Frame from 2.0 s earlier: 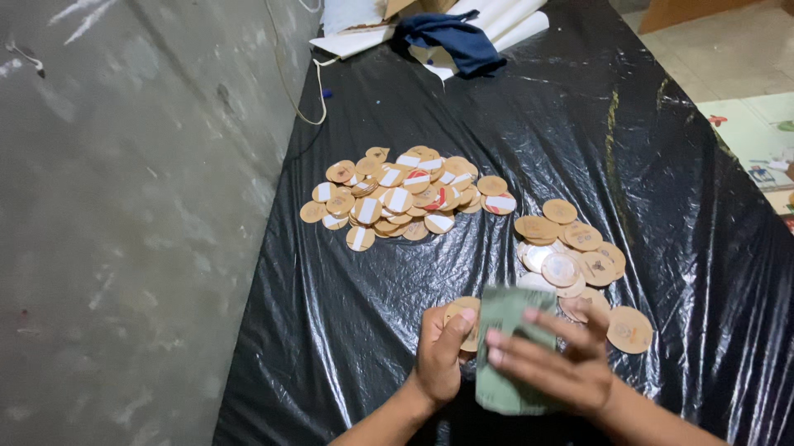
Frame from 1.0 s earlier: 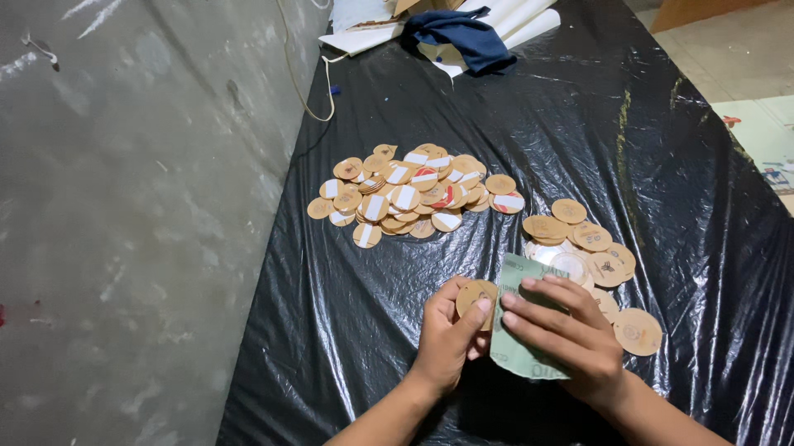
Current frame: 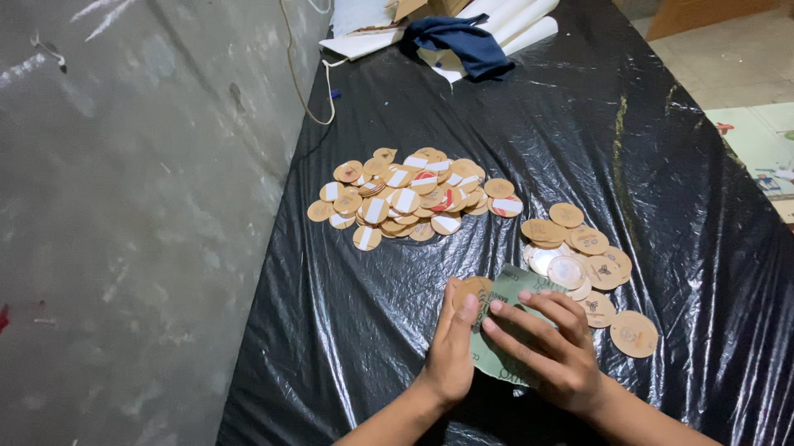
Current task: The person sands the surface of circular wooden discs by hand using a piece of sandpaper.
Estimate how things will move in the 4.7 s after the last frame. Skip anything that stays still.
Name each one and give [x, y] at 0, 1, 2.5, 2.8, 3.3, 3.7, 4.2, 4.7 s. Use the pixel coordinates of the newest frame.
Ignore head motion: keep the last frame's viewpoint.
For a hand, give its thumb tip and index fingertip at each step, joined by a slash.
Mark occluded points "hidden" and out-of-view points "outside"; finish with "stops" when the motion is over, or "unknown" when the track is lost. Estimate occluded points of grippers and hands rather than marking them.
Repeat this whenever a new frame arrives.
green sandpaper sheet: [516, 326] [520, 318] [528, 328] [528, 326] [533, 335] [521, 356] [522, 343] [528, 342]
round wooden disc: [476, 301] [473, 296] [476, 311] [473, 312] [477, 326] stops
left hand: [464, 302]/[453, 280] [470, 302]/[490, 290] [477, 310]/[493, 327] [475, 311]/[493, 324] [484, 323]/[487, 345] [481, 327]/[479, 350] [482, 326]/[466, 347] [481, 328]/[475, 347]
right hand: [508, 348]/[487, 325] [505, 338]/[495, 316] [506, 349]/[504, 333] [528, 351]/[501, 328] [536, 360]/[506, 339] [507, 372]/[497, 367] [498, 355]/[504, 349] [511, 369]/[508, 344]

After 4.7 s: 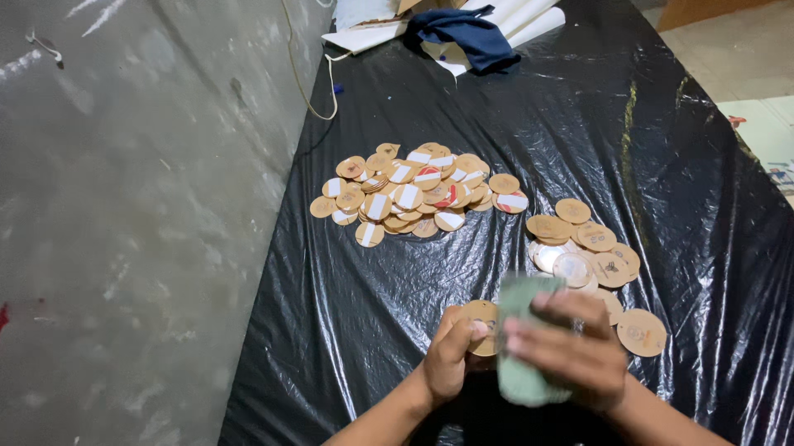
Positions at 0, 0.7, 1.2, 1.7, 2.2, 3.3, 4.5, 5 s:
green sandpaper sheet: [532, 339] [526, 331] [521, 331] [523, 331] [523, 325] [515, 335] [526, 311] [519, 326]
round wooden disc: [481, 327] [482, 319] [476, 312] stops
left hand: [485, 325]/[479, 344] [483, 316]/[489, 327] [472, 308]/[480, 309] [472, 310]/[477, 308] [472, 308]/[477, 312] [471, 304]/[473, 309] [473, 303]/[465, 321] [471, 304]/[473, 310]
right hand: [515, 367]/[512, 341] [516, 359]/[506, 335] [494, 341]/[505, 332] [518, 355]/[499, 334] [521, 350]/[497, 327] [521, 359]/[491, 338] [523, 346]/[504, 306] [519, 371]/[494, 327]

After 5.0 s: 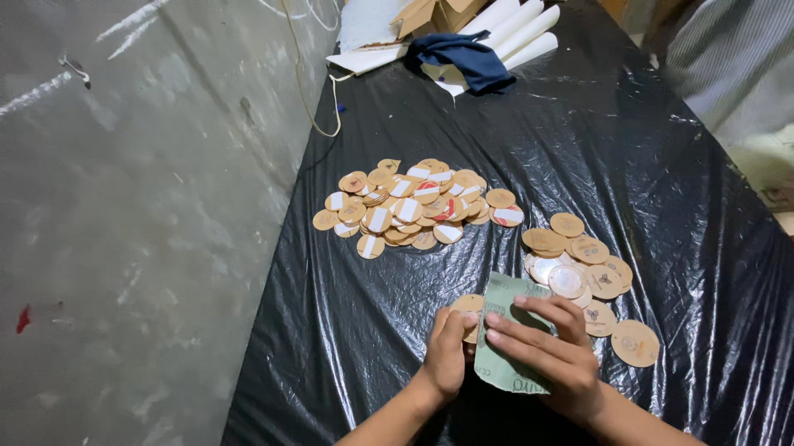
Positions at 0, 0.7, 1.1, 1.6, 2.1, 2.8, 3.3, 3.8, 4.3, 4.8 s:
right hand: [513, 376]/[490, 335] [515, 367]/[487, 340] [514, 354]/[490, 330] [497, 352]/[499, 330] [500, 364]/[483, 345] [497, 356]/[483, 339] [511, 352]/[493, 324] [519, 356]/[489, 327] [511, 358]/[489, 330] [501, 353]/[488, 331]

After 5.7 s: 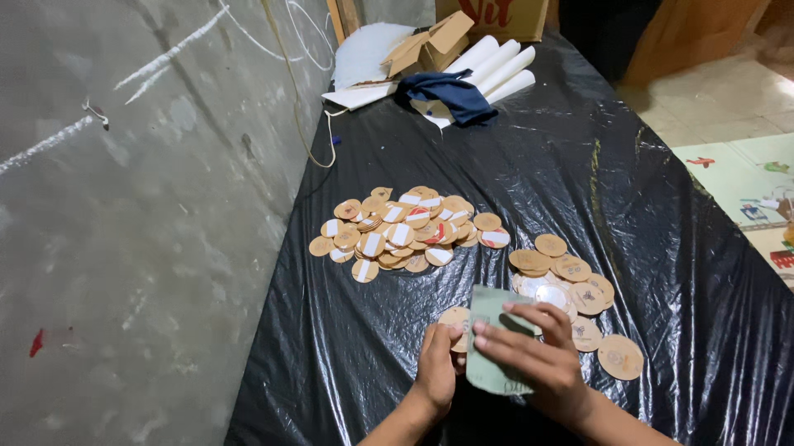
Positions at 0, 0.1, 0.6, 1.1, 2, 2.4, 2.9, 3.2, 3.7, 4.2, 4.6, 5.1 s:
green sandpaper sheet: [501, 341] [496, 354] [498, 343] [532, 309] [535, 301] [532, 309] [497, 341] [498, 338] [490, 350] [495, 342] [503, 327] [497, 338]
round wooden disc: [459, 328] [462, 330] [458, 330] [456, 329] [461, 317] [474, 319] [467, 328] stops
left hand: [453, 329]/[454, 337] [454, 328]/[457, 337] [452, 328]/[459, 333] [453, 328]/[452, 333] [468, 316]/[474, 345] [482, 329]/[471, 313] [457, 312]/[469, 326] [449, 311]/[468, 320] [450, 310]/[467, 322] [456, 312]/[468, 327] stops
right hand: [498, 361]/[477, 341] [488, 369]/[477, 350] [498, 365]/[475, 345] [518, 324]/[516, 302] [517, 318]/[519, 291] [527, 340]/[512, 303] [486, 359]/[476, 340] [490, 360]/[473, 340] [496, 372]/[469, 351] [495, 366]/[473, 343] [496, 362]/[481, 330] [492, 371]/[475, 341]

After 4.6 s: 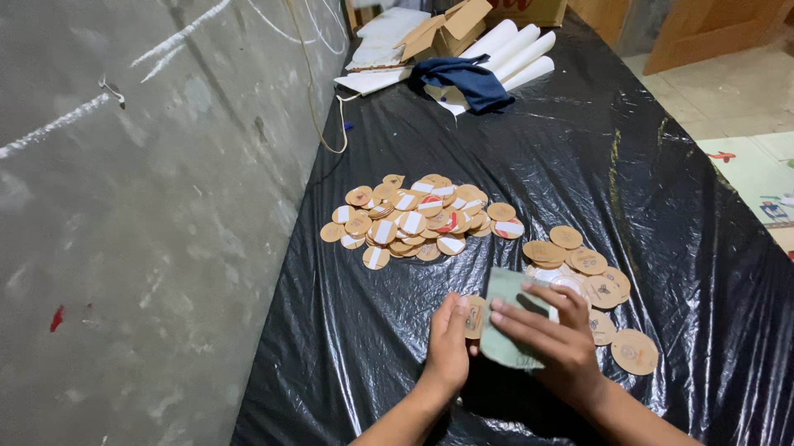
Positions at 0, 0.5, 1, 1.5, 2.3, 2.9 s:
green sandpaper sheet: [516, 318] [510, 329] [505, 341] [509, 329] [505, 341] [517, 325]
right hand: [508, 353]/[493, 321] [504, 362]/[487, 331] [504, 356]/[482, 340] [504, 352]/[486, 331] [507, 360]/[484, 340] [508, 353]/[493, 326]

